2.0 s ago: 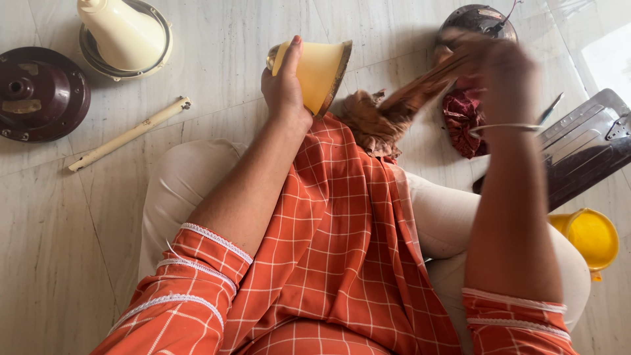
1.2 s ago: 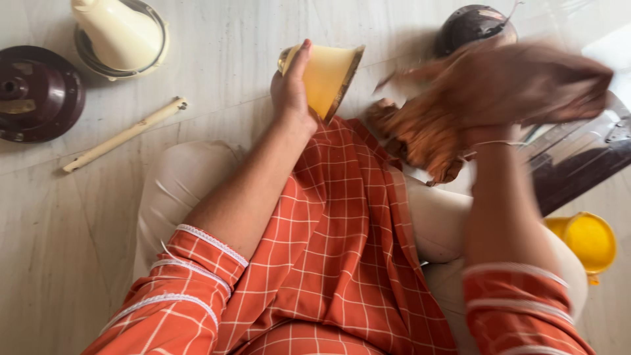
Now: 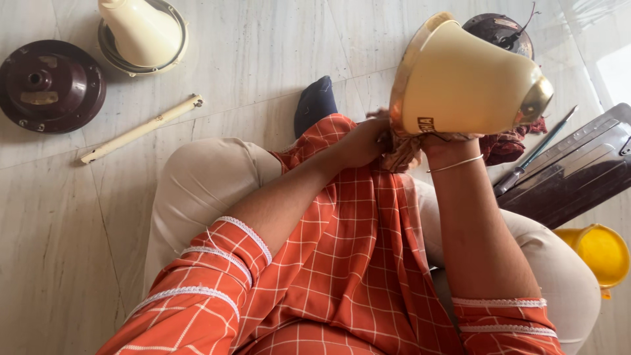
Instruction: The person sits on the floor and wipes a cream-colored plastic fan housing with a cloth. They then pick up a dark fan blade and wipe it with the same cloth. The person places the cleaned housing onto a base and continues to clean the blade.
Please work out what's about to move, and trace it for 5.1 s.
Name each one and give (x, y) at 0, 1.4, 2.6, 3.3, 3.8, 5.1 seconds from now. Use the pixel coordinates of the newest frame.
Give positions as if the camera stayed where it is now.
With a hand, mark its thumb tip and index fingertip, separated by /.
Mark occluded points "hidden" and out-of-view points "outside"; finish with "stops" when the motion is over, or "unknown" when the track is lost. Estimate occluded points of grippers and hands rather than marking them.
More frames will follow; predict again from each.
cream bell-shaped fan housing with gold trim: (468, 81) (402, 110) (393, 126) (389, 102) (393, 124) hidden
left hand: (396, 140)/(404, 123) (395, 125)/(395, 107) (404, 100)/(382, 122) (401, 80)/(383, 101) (393, 94)/(373, 119) (385, 88)/(362, 117)

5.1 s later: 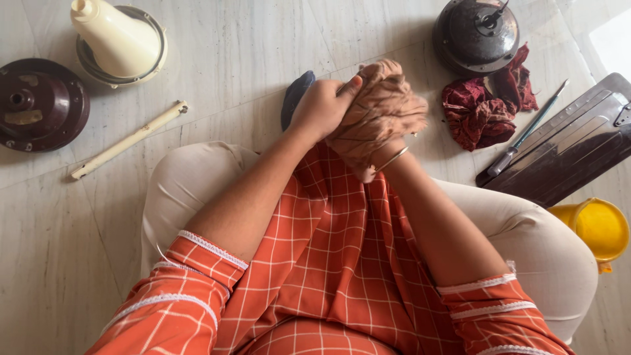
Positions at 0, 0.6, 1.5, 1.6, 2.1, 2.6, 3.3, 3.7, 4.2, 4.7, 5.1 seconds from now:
cream bell-shaped fan housing with gold trim: hidden (352, 81) (363, 87) (364, 81) (340, 101) (370, 79) (359, 84) (344, 109) (366, 81) (344, 89) (341, 92)
left hand: (363, 80)/(343, 111) (333, 57)/(337, 93) (348, 66)/(350, 94) (362, 75)/(354, 101) (327, 66)/(340, 81) (336, 57)/(346, 79) (336, 70)/(342, 90) (320, 70)/(333, 84) (355, 74)/(354, 92) (314, 49)/(329, 63) (326, 53)/(325, 82)

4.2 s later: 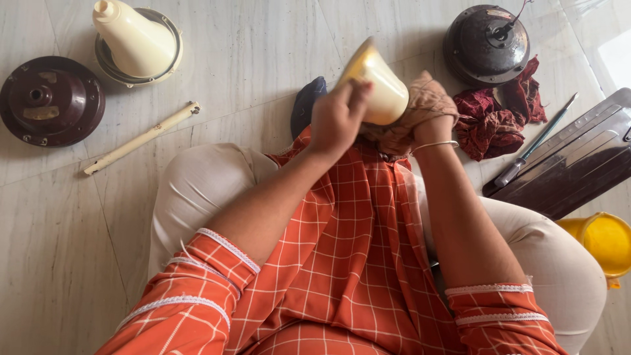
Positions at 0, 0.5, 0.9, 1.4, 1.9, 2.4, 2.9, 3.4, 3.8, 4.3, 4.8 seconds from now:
cream bell-shaped fan housing with gold trim: (376, 87) (354, 94) (352, 97) (348, 87) (344, 88) (350, 71) (324, 65) (330, 80) (335, 80) (373, 127) (369, 113)
brown checked cloth: (418, 112) (415, 111) (410, 116) (389, 121) (388, 125) (385, 124) (406, 96) (479, 86) (409, 101) (402, 124) (379, 114)
left hand: (367, 80)/(365, 97) (326, 54)/(340, 68) (338, 58)/(336, 87) (341, 44)/(332, 77) (336, 49)/(331, 78) (327, 47)/(329, 72) (282, 45)/(301, 46) (288, 54)/(308, 55) (295, 50)/(321, 62) (381, 88)/(370, 118) (339, 78)/(351, 103)
right hand: (393, 107)/(413, 99) (382, 108)/(378, 76) (380, 112)/(386, 88) (345, 117)/(370, 75) (369, 139)/(382, 100) (344, 111)/(350, 105) (406, 60)/(400, 64) (405, 69)/(395, 70) (415, 57)/(388, 76) (366, 125)/(373, 102) (337, 121)/(352, 86)

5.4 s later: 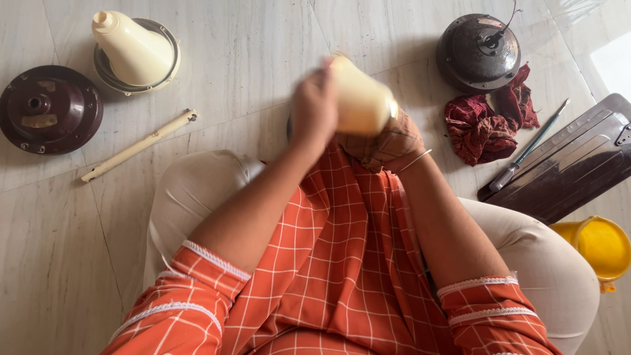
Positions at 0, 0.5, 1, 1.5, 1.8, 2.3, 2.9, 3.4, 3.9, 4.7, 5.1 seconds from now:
cream bell-shaped fan housing with gold trim: (361, 99) (377, 108) (337, 84) (319, 93) (308, 77) (360, 88) (352, 125) (345, 154) (361, 132) (350, 151) (341, 126)
brown checked cloth: (389, 141) (408, 131) (375, 121) (357, 122) (364, 107) (380, 136) (386, 114) (377, 121) (389, 123) (386, 134) (386, 139)
left hand: (329, 60)/(345, 80) (359, 84)/(351, 76) (343, 82)/(340, 90) (311, 81)/(341, 104) (277, 57)/(312, 74) (334, 65)/(335, 71) (349, 104)/(353, 96) (353, 142)/(350, 123) (372, 145)/(351, 117) (377, 122)/(368, 118) (332, 78)/(338, 95)
right hand: (348, 125)/(348, 92) (358, 120)/(366, 108) (344, 107)/(361, 89) (326, 125)/(321, 115) (363, 107)/(351, 100) (361, 112)/(356, 109) (352, 118)/(359, 102) (356, 117)/(363, 100) (373, 98)/(367, 97) (375, 112)/(358, 105) (348, 135)/(352, 122)

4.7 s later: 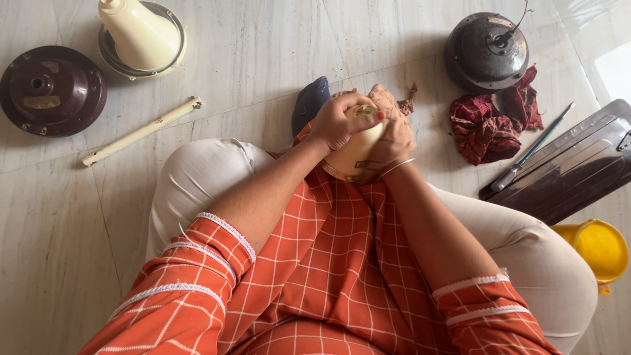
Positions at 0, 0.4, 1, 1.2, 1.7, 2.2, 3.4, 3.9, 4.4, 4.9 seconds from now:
cream bell-shaped fan housing with gold trim: (356, 146) (349, 121) (354, 106) (365, 123) (363, 117) (369, 119) (370, 122) (373, 124) (372, 124) (368, 97)
brown checked cloth: (392, 130) (392, 135) (393, 127) (407, 130) (398, 135) (398, 135) (405, 135) (404, 142) (407, 144) (407, 129)
left hand: (386, 117)/(376, 113) (342, 70)/(347, 89) (375, 95)/(351, 73) (382, 119)/(377, 86) (384, 116)/(370, 78) (395, 117)/(370, 71) (399, 118)/(374, 69) (401, 122)/(383, 78) (386, 107)/(372, 86) (340, 69)/(334, 64)
right hand: (382, 107)/(366, 100) (355, 129)/(358, 117) (347, 130)/(371, 101) (368, 110)/(363, 106) (373, 102)/(363, 100) (378, 97)/(365, 96) (381, 103)/(368, 101) (384, 107)/(368, 105) (375, 109)/(365, 107) (390, 86)/(392, 87)

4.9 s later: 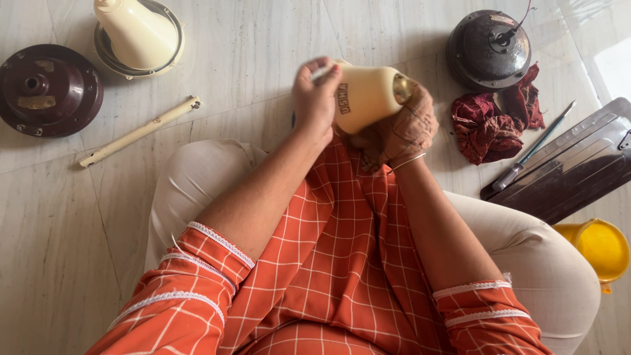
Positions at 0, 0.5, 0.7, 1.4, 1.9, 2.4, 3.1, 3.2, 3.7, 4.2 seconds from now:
cream bell-shaped fan housing with gold trim: (367, 97) (366, 106) (377, 112) (369, 126) (367, 131) (363, 136) (375, 88) (383, 92) (382, 111) (363, 137)
brown checked cloth: (406, 128) (400, 122) (401, 132) (394, 133) (374, 131) (394, 132) (379, 139) (387, 137) (415, 134) (411, 139)
left hand: (339, 68)/(333, 63) (367, 78)/(366, 68) (386, 97)/(389, 86) (372, 94)/(371, 92) (353, 79)/(353, 80) (381, 94)/(384, 77) (350, 80)/(336, 68) (355, 81)/(342, 72) (354, 92)/(349, 87) (366, 102)/(371, 94)
right hand: (390, 85)/(391, 86) (360, 114)/(375, 90) (363, 104)/(364, 83) (357, 121)/(365, 100) (348, 122)/(359, 102) (376, 97)/(363, 88) (351, 117)/(363, 101) (369, 107)/(384, 97) (396, 96)/(394, 87) (360, 135)/(360, 117)

